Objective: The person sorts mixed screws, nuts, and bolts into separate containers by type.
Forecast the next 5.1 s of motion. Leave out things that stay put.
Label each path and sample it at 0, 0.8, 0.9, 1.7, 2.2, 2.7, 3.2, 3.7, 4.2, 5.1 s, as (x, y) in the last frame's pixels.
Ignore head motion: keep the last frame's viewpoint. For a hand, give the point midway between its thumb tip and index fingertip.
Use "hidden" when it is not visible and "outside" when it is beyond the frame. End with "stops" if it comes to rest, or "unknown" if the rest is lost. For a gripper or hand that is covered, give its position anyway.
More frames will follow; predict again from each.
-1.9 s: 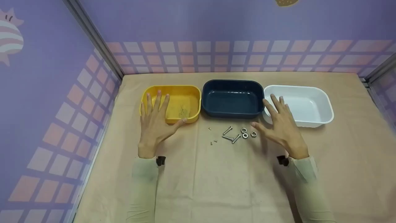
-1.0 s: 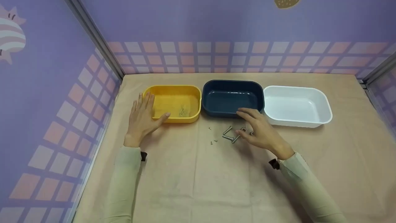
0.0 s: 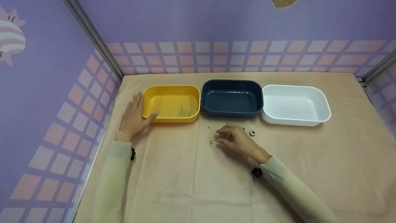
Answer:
small screw: (215, 141) (214, 141) (215, 141) (214, 141) (214, 140) (211, 130) (209, 137) (209, 141) (209, 140) (194, 116)
right hand: (214, 135) (212, 140) (212, 139) (213, 139) (212, 136) (211, 130) (207, 135) (206, 141) (207, 138) (193, 115)

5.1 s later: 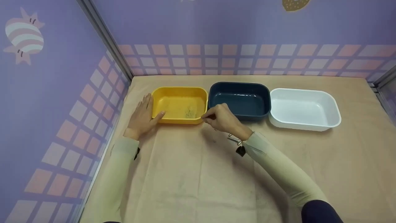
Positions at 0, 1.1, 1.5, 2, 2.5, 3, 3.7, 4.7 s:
small screw: (202, 118) (178, 92) (177, 92) (176, 108) stops
right hand: (201, 117) (176, 91) (175, 90) (175, 88) (179, 91) (187, 99) (198, 113) (209, 137)

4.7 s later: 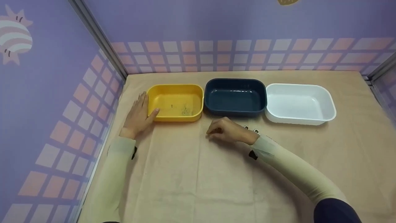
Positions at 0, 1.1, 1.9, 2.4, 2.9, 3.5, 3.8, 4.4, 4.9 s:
small screw: (209, 138) (210, 138) (208, 124) (205, 117) (195, 105) (184, 97) (177, 91) (175, 89) (174, 107)
right hand: (206, 134) (208, 137) (207, 122) (203, 115) (193, 103) (182, 94) (176, 89) stops

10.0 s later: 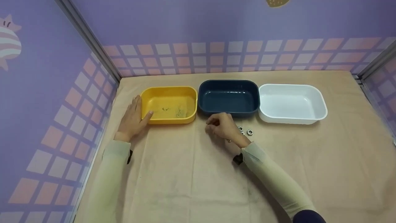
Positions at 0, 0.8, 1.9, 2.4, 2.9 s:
tiny silver screw: (207, 124) (201, 118) (181, 105) (172, 100) (169, 99)
right hand: (206, 123) (199, 117) (179, 103) (170, 98) (167, 96)

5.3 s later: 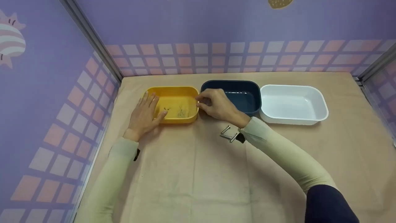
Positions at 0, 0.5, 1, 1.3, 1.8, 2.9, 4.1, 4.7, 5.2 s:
long silver bolt: (225, 137) (225, 137) (225, 137) (225, 137) (225, 137) (226, 137) (226, 128) (229, 113) (227, 105)
left hand: (161, 102) (181, 101) (194, 99) (201, 97) (205, 95) (206, 97) unknown
right hand: (194, 101) (211, 110) (219, 116) (223, 122) (226, 129) (224, 136) (226, 126) (228, 111) (226, 104)

